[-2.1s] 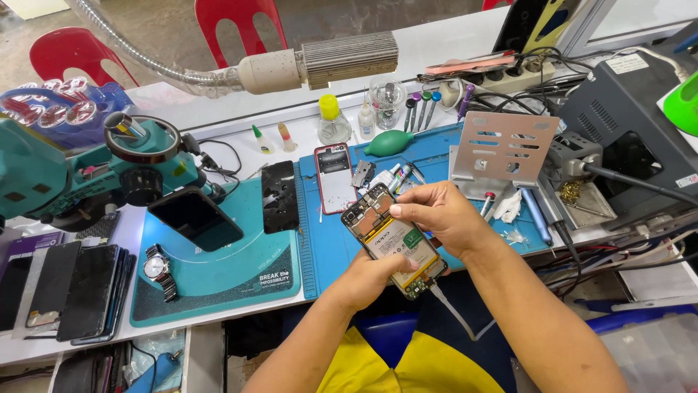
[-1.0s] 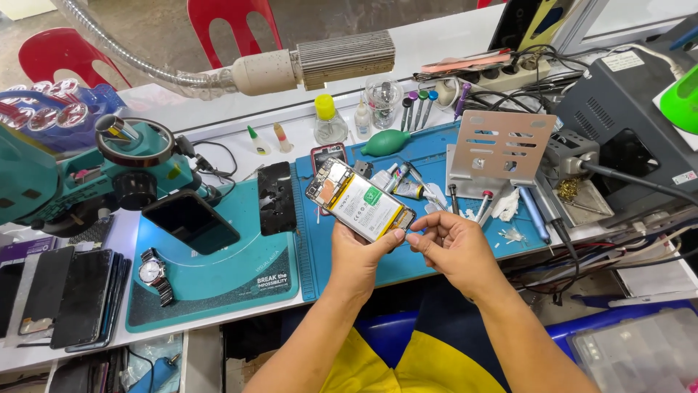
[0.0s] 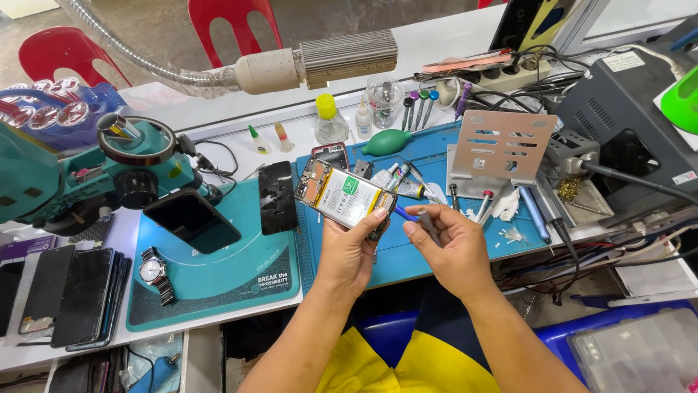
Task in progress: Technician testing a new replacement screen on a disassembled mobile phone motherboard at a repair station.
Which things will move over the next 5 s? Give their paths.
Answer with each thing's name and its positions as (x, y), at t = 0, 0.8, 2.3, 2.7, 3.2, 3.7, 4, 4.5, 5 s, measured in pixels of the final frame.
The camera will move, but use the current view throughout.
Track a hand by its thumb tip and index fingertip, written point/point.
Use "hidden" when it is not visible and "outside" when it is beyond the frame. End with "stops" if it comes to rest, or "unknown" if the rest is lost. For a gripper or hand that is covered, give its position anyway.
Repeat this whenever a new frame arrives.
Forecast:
disassembled smartphone with black screen: (345, 198) (345, 197) (346, 197) (355, 202) (380, 220) (388, 201) stops
left hand: (386, 210)/(355, 188) (379, 211)/(350, 191) (397, 215)/(358, 191) (398, 237)/(365, 195) (347, 204)/(342, 183) (374, 187)/(366, 185) stops
right hand: (409, 225)/(408, 212) (405, 223)/(399, 215) (404, 233)/(392, 214) (411, 223)/(407, 211) (415, 240)/(412, 236) (400, 236)/(400, 237) stops

